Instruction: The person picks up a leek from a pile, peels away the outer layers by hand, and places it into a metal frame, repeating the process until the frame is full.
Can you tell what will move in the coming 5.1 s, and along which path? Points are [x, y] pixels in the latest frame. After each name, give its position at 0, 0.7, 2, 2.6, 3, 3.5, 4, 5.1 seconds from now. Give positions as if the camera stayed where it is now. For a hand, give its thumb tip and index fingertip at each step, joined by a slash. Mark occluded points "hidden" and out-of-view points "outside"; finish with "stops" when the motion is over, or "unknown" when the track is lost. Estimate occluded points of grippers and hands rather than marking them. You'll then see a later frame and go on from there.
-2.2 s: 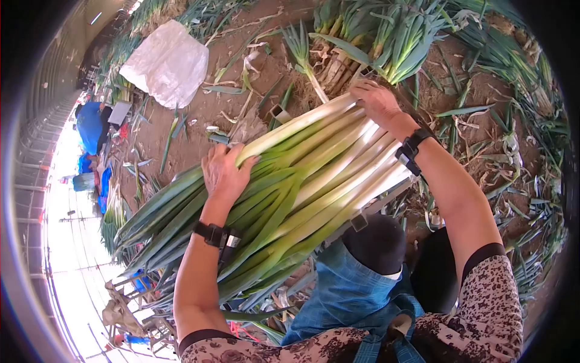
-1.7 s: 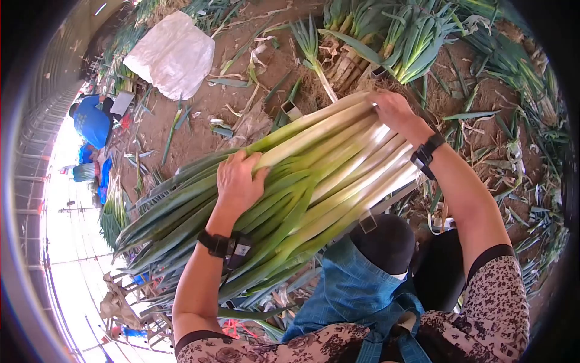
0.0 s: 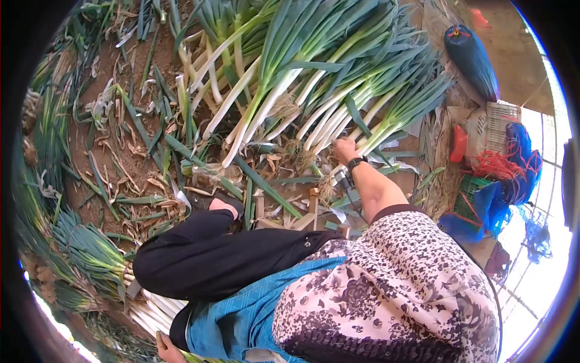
long leek with green leaves: [378, 105] [380, 104] [244, 179] [214, 165] [253, 119] [369, 127] [305, 59] [305, 59]
left hand: [163, 335]/[159, 332] [181, 320]/[177, 317] [78, 225]/[98, 225] [136, 225]/[144, 216] [147, 225]/[155, 217] [162, 215]/[168, 212] [164, 218]/[167, 213] [178, 206]/[175, 203]
right hand: [335, 152]/[334, 146] [342, 133]/[342, 138] [279, 161]/[269, 140] [219, 173]/[222, 171] [266, 132]/[257, 118] [383, 114]/[376, 110] [349, 64]/[346, 54] [319, 133]/[348, 134]

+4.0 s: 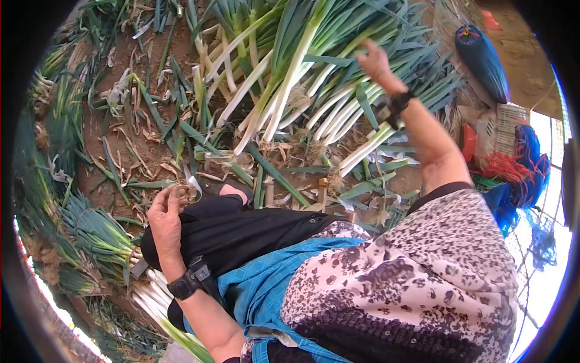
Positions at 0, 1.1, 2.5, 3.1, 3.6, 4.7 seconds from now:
long leek with green leaves: hidden [367, 100] [318, 130] [216, 163] [52, 290] [205, 360]
long leek with green leaves: hidden [374, 104] [324, 133] [206, 188] [65, 328] [208, 352]
left hand: [174, 189]/[178, 186] [189, 179]/[186, 178] [236, 166]/[228, 158] [82, 214]/[83, 188] [75, 243]/[64, 241] outside
right hand: [358, 56]/[355, 46] [330, 124]/[358, 126] [267, 144]/[256, 154] [118, 144]/[113, 132] unknown

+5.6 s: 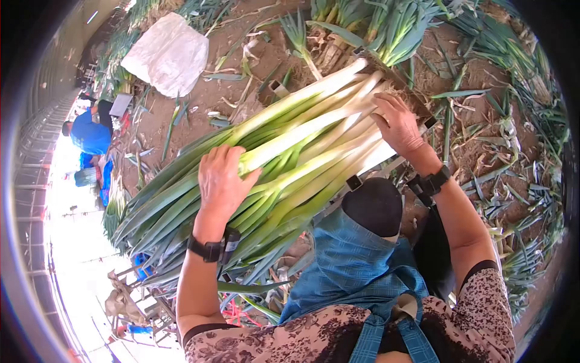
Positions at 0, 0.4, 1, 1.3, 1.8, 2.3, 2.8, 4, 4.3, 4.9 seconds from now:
long leek with green leaves: [253, 160] [256, 165] [260, 165] [263, 165] [262, 165] [259, 148] [252, 144] [253, 136] stops
long leek with green leaves: [278, 183] [278, 183] [278, 183] [278, 183] [278, 183] [278, 183] [278, 183] [273, 186] [274, 194] [293, 171]
left hand: [254, 171]/[242, 153] [255, 178]/[242, 155] [259, 178]/[249, 159] [261, 177]/[250, 157] [264, 177]/[253, 158] [262, 158]/[252, 142] [255, 152]/[243, 133] [274, 206]/[263, 184] [279, 208]/[269, 191] [298, 187]/[290, 168]
right hand: [377, 115]/[376, 100] [385, 121]/[380, 113] [380, 116]/[381, 114] [428, 98]/[425, 105] [423, 115]/[421, 100] [396, 91]/[387, 79] [371, 85]/[360, 72] [391, 138]/[386, 127] [398, 126]/[390, 120] [387, 122]/[383, 116]

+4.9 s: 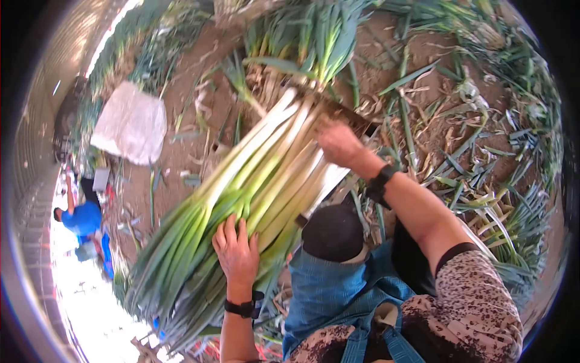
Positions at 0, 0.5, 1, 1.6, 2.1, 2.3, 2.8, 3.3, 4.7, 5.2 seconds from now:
long leek with green leaves: hidden hidden [441, 338] [441, 334] [456, 333] [473, 334] [491, 325] [517, 275] [529, 262] [429, 262]
left hand: [255, 237]/[243, 222] [262, 236]/[249, 222] [372, 225]/[357, 203] [369, 221]/[354, 199] [399, 237]/[384, 224] [477, 249]/[484, 230] [514, 264]/[509, 262] [509, 285]/[523, 239] [515, 248]/[544, 246] [452, 284]/[463, 274]
right hand: [327, 145]/[322, 141] [438, 243]/[435, 209] [422, 327]/[421, 326] [426, 317]/[422, 319] [447, 312]/[442, 314] [475, 304]/[470, 307] [464, 303]/[475, 302] [511, 274]/[512, 272] [520, 275]/[533, 271] [485, 271]/[490, 267]

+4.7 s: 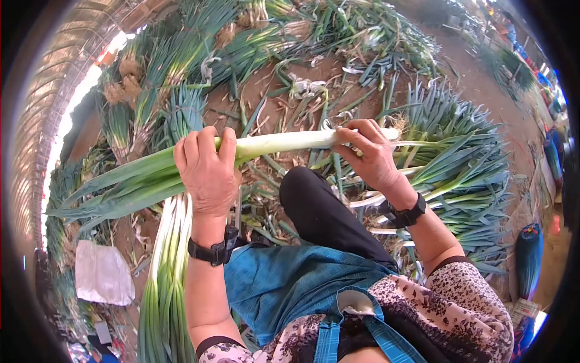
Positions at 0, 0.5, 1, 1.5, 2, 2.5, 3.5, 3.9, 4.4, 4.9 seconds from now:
long leek with green leaves: [240, 148] [218, 217] [220, 229] [215, 228] [216, 223] [212, 234] [210, 229] [211, 233] [212, 248] [204, 250]
thin strip of leek skin: hidden hidden hidden [316, 168] [328, 167] [306, 183] [279, 184] [364, 141] hidden hidden
left hand: [222, 158]/[228, 131] [218, 213]/[214, 202] [212, 237]/[210, 217] [207, 235]/[208, 213] [203, 239]/[204, 213] [202, 248]/[199, 224] [194, 247]/[195, 220] [193, 253]/[190, 227] [199, 260]/[192, 243] [191, 270]/[187, 240]
right hand: [339, 150]/[341, 131] [306, 186]/[299, 180] [323, 158]/[329, 160] [322, 155]/[327, 155] [290, 203]/[286, 193] [315, 175]/[315, 172] [294, 183]/[296, 180] [357, 145]/[363, 148] [344, 166]/[348, 162] [334, 156]/[338, 156]

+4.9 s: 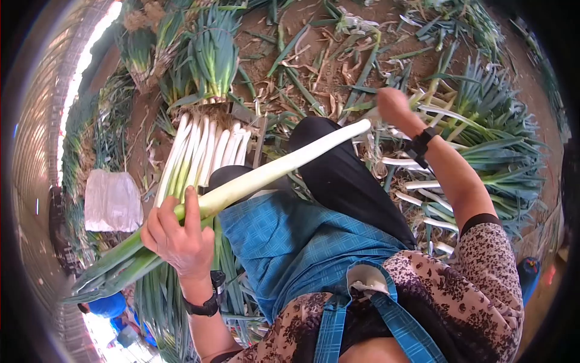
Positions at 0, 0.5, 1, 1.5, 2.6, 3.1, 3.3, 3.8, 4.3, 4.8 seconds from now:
long leek with green leaves: [207, 205] [167, 213] [173, 232] [191, 235] [197, 228] [201, 229] [193, 228] [195, 222] stops
single green leek leaf: hidden hidden hidden hidden hidden hidden hidden [167, 318] [230, 78] hidden
left hand: [191, 222]/[188, 187] [163, 231]/[135, 208] [176, 249]/[160, 237] [193, 280]/[165, 259] [197, 229]/[185, 224] [201, 246]/[184, 238] [199, 242]/[184, 232] [201, 237]/[187, 227] [199, 236]/[187, 226] [200, 227]/[189, 222]
right hand: [383, 105]/[387, 106] [303, 100]/[284, 79] [211, 124]/[200, 122] [225, 131]/[214, 135] [229, 132]/[220, 137] [226, 134]/[215, 134] [175, 219]/[166, 213] [185, 283]/[179, 278] [232, 73]/[235, 76] [222, 142]/[211, 141]

